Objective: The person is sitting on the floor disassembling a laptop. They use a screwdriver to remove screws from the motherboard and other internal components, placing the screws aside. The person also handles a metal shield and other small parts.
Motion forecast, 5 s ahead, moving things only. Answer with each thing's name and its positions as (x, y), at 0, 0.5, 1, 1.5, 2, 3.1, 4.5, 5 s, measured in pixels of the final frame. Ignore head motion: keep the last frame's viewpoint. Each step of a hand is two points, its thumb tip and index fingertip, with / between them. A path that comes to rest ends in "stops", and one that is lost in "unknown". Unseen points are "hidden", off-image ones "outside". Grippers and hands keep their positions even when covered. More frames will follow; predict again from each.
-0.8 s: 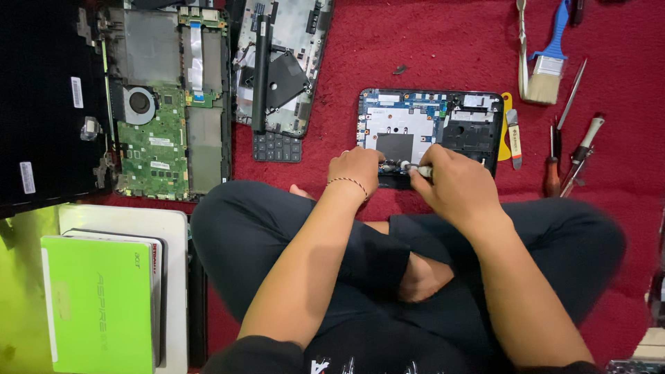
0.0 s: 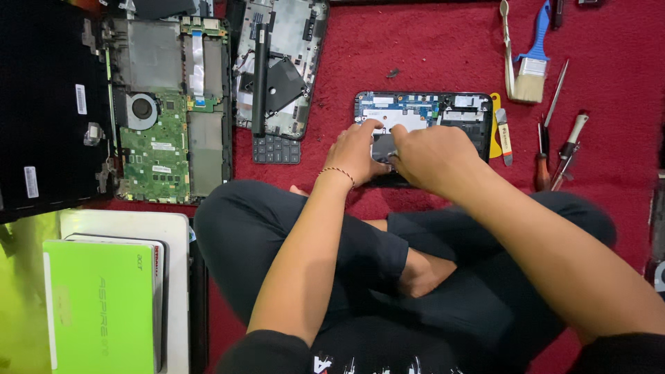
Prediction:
silver and black precision screwdriver: hidden hidden (391, 156) (395, 156) (398, 156) hidden (550, 134) (523, 150)
left hand: (385, 166)/(380, 129) (367, 162)/(371, 151) (364, 165)/(369, 153) (363, 164)/(368, 153) (362, 163)/(374, 150) (365, 166)/(373, 151) (371, 157)/(366, 145) (366, 154)/(361, 141)
right hand: (399, 158)/(411, 146) (392, 164)/(381, 157) (388, 160)/(400, 147) (392, 158)/(407, 145) (395, 160)/(409, 146) (399, 161)/(407, 146) (559, 143)/(560, 136) (529, 164)/(533, 156)

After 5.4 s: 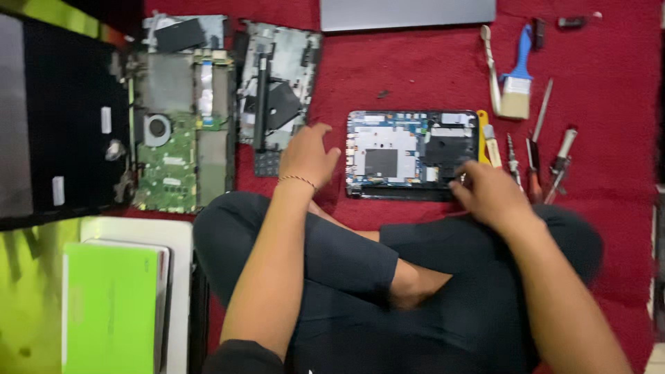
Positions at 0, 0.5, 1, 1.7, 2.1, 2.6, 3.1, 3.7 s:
long black laptop battery: (261, 101) (261, 101) (261, 101) (258, 76) (309, 83) (405, 196) (400, 194) (405, 194)
left hand: (334, 150)/(329, 131) (306, 139)/(303, 129) (316, 133)/(311, 124) (219, 71)/(205, 63) (222, 68)/(214, 61) (300, 93)/(304, 89) (375, 198)/(379, 182) (378, 186)/(383, 185)
right hand: (455, 188)/(459, 177) (397, 213)/(397, 201) (380, 198)/(381, 192) (258, 103)/(250, 90) (290, 100)/(281, 99) (421, 203)/(415, 189) (412, 202)/(412, 196) (424, 201)/(424, 184)

